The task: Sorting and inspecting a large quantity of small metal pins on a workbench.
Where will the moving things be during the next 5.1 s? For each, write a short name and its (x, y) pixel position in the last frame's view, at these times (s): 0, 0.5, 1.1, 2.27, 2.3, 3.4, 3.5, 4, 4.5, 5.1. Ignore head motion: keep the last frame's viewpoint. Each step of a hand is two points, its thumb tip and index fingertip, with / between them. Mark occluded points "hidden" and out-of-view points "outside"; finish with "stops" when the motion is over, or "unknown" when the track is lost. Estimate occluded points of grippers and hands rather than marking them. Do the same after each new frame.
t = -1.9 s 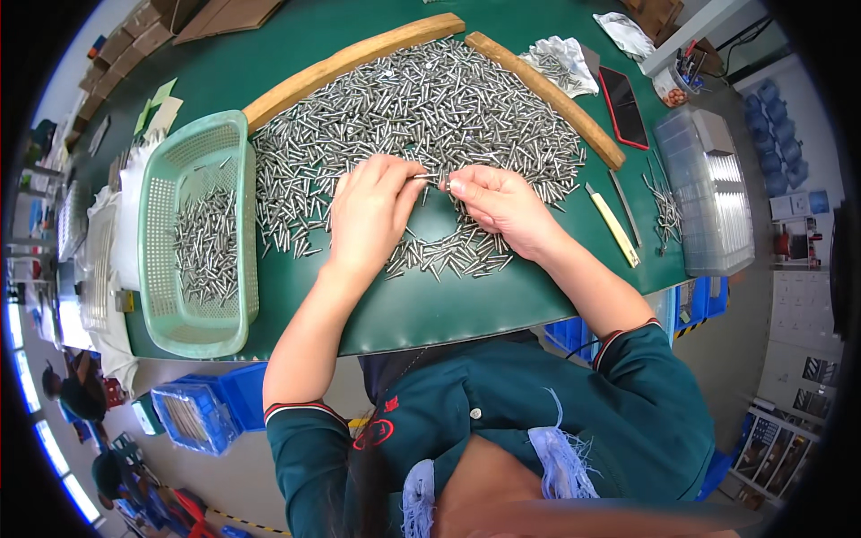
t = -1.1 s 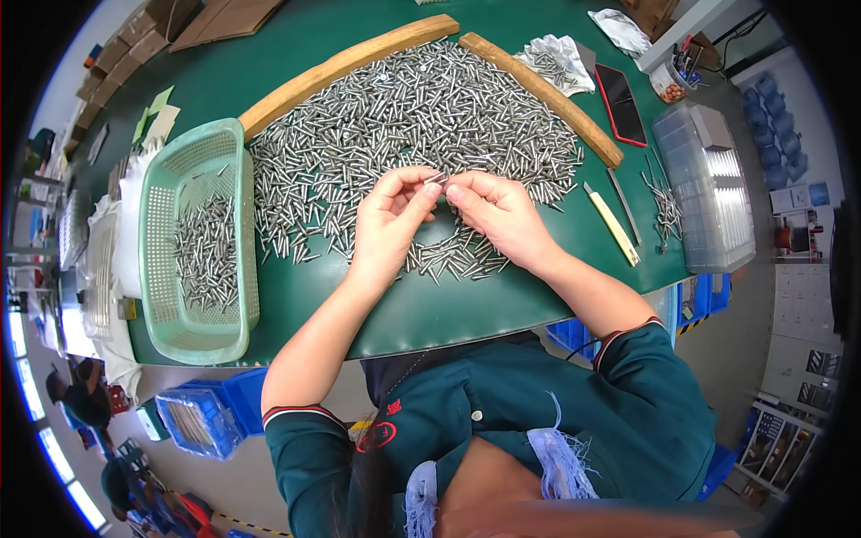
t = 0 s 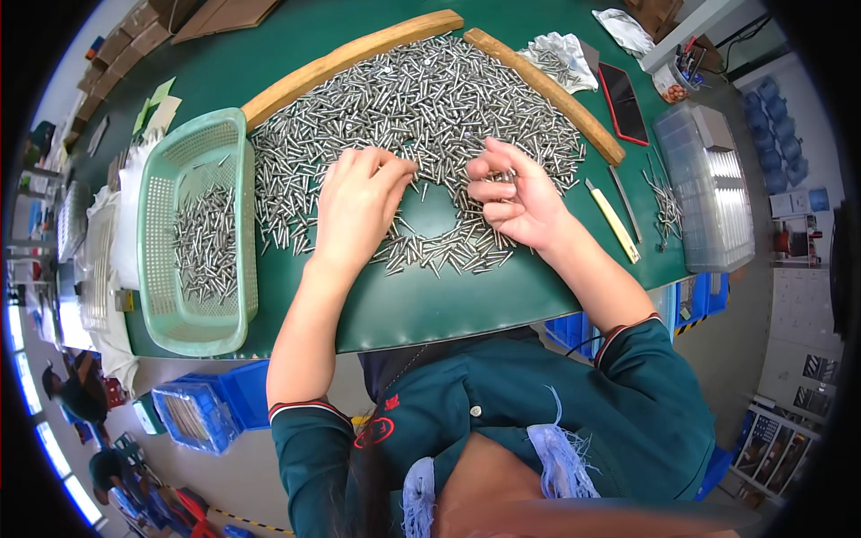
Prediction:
handful of metal pins: (502, 179) hidden hidden (497, 195) (496, 195) (493, 183) (489, 193) hidden hidden (507, 198)
small metal pin: hidden hidden hidden hidden hidden (423, 211) (424, 200) (441, 182) (446, 192) hidden
left hand: (407, 179)/(411, 163) (410, 202)/(413, 189) (420, 186)/(419, 176) (425, 184)/(424, 172) (426, 189)/(425, 176) (416, 213)/(414, 207) (418, 203)/(413, 197) (434, 189)/(432, 178) (448, 207)/(445, 164) (403, 193)/(402, 181)
right hand: (494, 139)/(506, 169) (442, 200)/(435, 186) (445, 184)/(448, 183) (480, 158)/(468, 192) (480, 156)/(471, 195) (481, 144)/(464, 169) (472, 153)/(452, 175) (452, 180)/(443, 190) (454, 178)/(446, 193) (495, 137)/(506, 186)

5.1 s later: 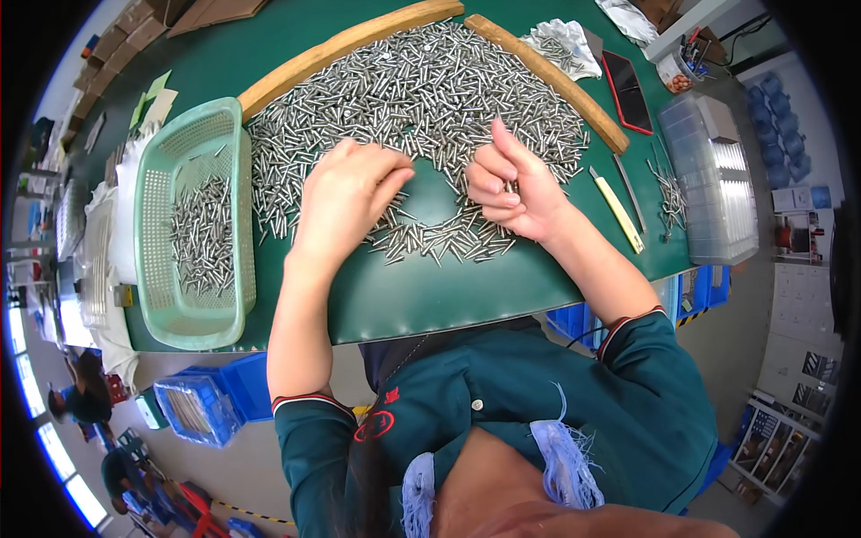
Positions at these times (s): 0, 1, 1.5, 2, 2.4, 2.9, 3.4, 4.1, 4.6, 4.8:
handful of metal pins: (510, 186) hidden hidden hidden hidden hidden (501, 167) (515, 178) (510, 173) (499, 185)
small metal pin: hidden hidden (427, 200) (412, 189) (434, 172) (443, 173) (479, 147) hidden hidden hidden
left hand: (403, 180)/(402, 168) (427, 209)/(424, 193) (419, 205)/(414, 195) (403, 195)/(397, 187) (426, 183)/(416, 172) (437, 181)/(430, 172) (402, 155)/(402, 141) (415, 198)/(408, 185) (406, 199)/(400, 191) (416, 188)/(411, 178)
right hand: (497, 123)/(509, 173) (455, 196)/(456, 186) (453, 201)/(452, 193) (450, 194)/(448, 185) (449, 183)/(446, 164) (452, 182)/(448, 174) (486, 139)/(485, 157) (495, 119)/(510, 163) (495, 122)/(495, 159) (473, 144)/(451, 159)

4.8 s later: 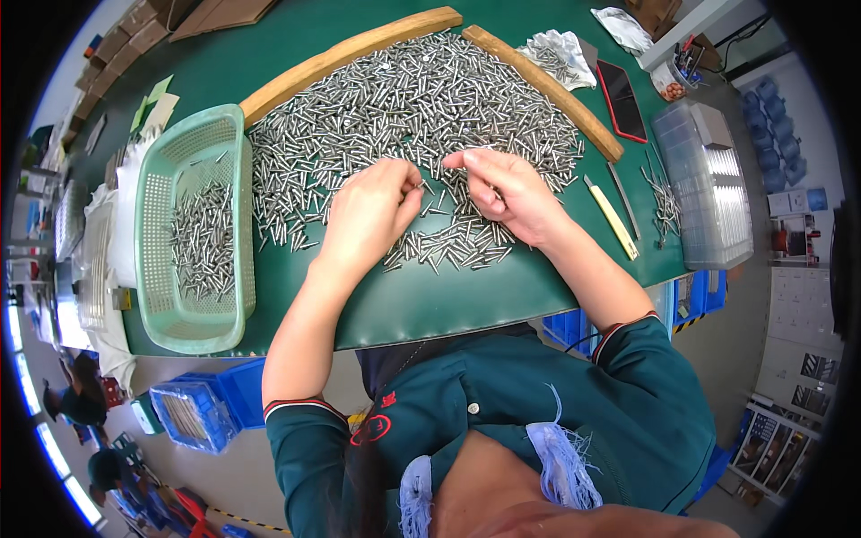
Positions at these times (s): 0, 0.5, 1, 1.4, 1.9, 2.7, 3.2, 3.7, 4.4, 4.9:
handful of metal pins: (496, 194) hidden hidden hidden (509, 183) (251, 186) hidden hidden hidden hidden
left hand: (415, 196)/(410, 186) (439, 190)/(433, 178) (443, 194)/(450, 176) (444, 199)/(453, 173) (436, 190)/(437, 157) (417, 175)/(420, 140) (403, 150)/(394, 126) (451, 233)/(447, 162) (338, 133)/(333, 123) (358, 142)/(356, 124)
right hand: (471, 153)/(450, 168) (453, 178)/(451, 199) (451, 180)/(443, 193) (451, 181)/(449, 204) (493, 149)/(481, 173) (229, 119)/(227, 150) (427, 212)/(424, 117) (456, 232)/(456, 151) (480, 109)/(485, 100) (672, 193)/(674, 181)

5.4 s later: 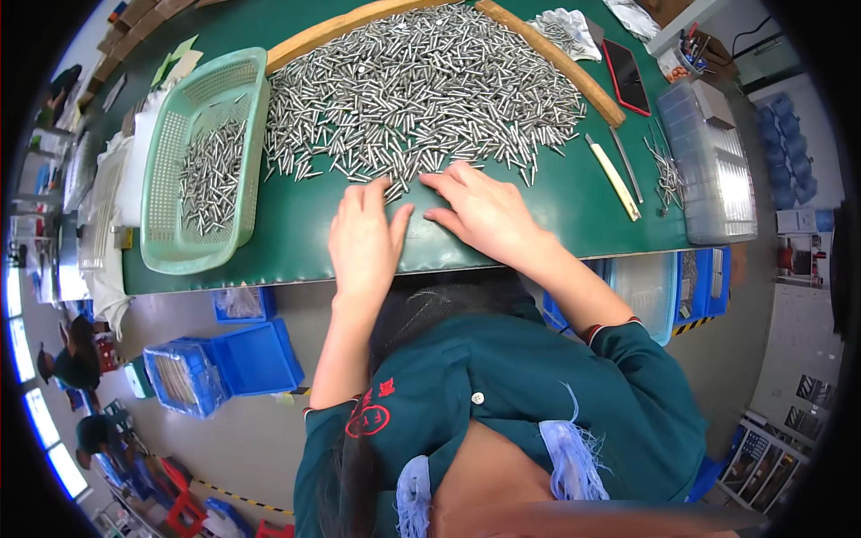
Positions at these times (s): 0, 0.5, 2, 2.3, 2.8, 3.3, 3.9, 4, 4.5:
small metal pin: hidden hidden (403, 205) (409, 197) (409, 203) (421, 207) (418, 205) stops
left hand: (407, 209)/(388, 186) (416, 230)/(408, 211) (392, 210)/(393, 201) (403, 207)/(408, 192) (409, 211)/(411, 194) (419, 215)/(421, 192) (417, 213)/(421, 193) (415, 215)/(419, 197) (413, 212)/(414, 193)
right hand: (436, 213)/(431, 183) (436, 225)/(435, 209) (481, 199)/(469, 189) (488, 188)/(472, 176) (458, 207)/(452, 195) (435, 216)/(431, 207) (456, 181)/(452, 176) (506, 104)/(502, 100) (488, 134)/(479, 128)

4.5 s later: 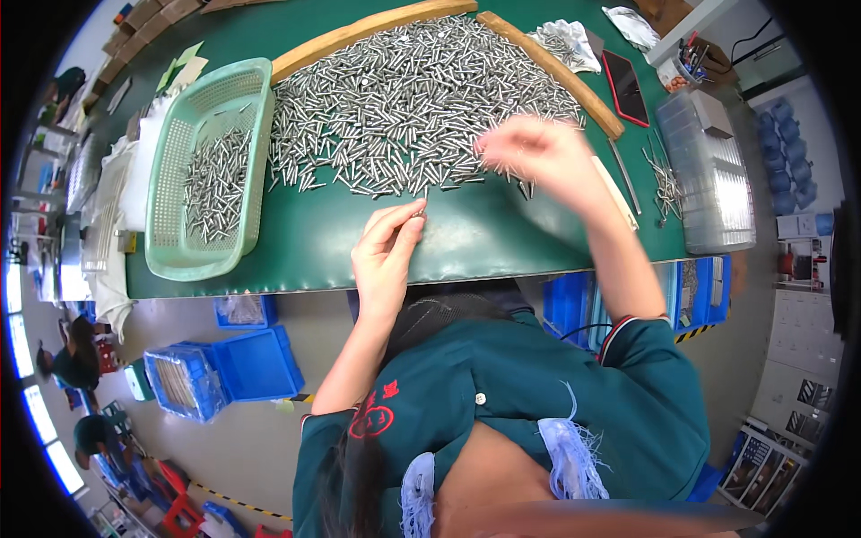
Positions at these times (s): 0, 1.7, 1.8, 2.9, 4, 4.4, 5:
left hand: (418, 222)/(420, 203) (369, 321)/(367, 311) (374, 328)/(370, 318) (453, 326)/(433, 313) (416, 355)/(420, 349) (344, 340)/(349, 332) (427, 219)/(417, 202)
right hand: (495, 147)/(486, 140) (525, 222)/(513, 253) (518, 244)/(511, 278) (563, 365)/(562, 366) (531, 303)/(546, 316) (562, 210)/(535, 216) (457, 221)/(459, 210)

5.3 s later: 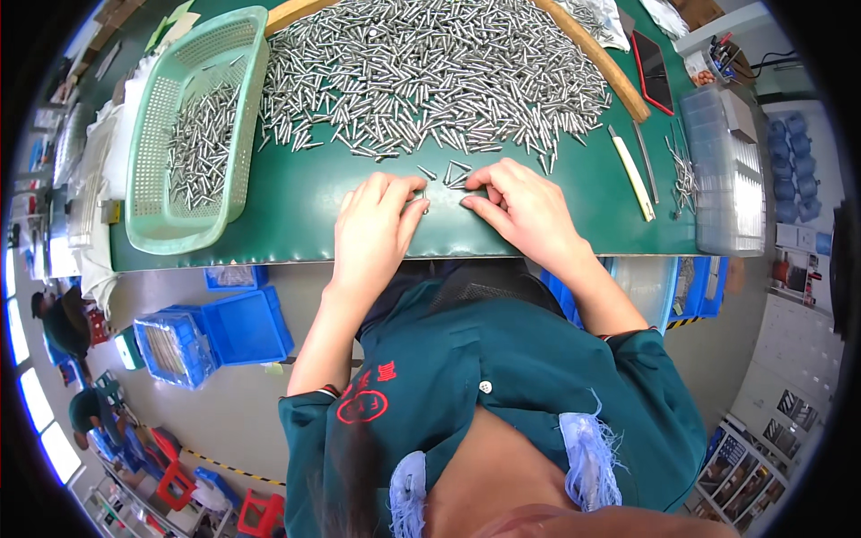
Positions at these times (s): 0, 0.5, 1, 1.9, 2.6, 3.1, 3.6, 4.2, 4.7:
small metal pin: (470, 195) (472, 202) (469, 199) (462, 202) (454, 158) (448, 124) (448, 118) (448, 128) (445, 128)
left hand: (426, 208)/(418, 194) (452, 225)/(443, 206) (405, 198)/(407, 188) (402, 186)/(409, 163) (361, 194)/(364, 178) (423, 178)/(429, 166) (440, 127)/(441, 112) (440, 136)/(446, 114) (437, 137)/(444, 117)
right hand: (472, 200)/(479, 189) (486, 209)/(491, 200) (482, 205)/(488, 196) (475, 206)/(483, 199) (454, 139)/(453, 139) (462, 118)/(445, 119) (454, 127)/(445, 122) (454, 140)/(449, 138) (453, 140)/(447, 140)

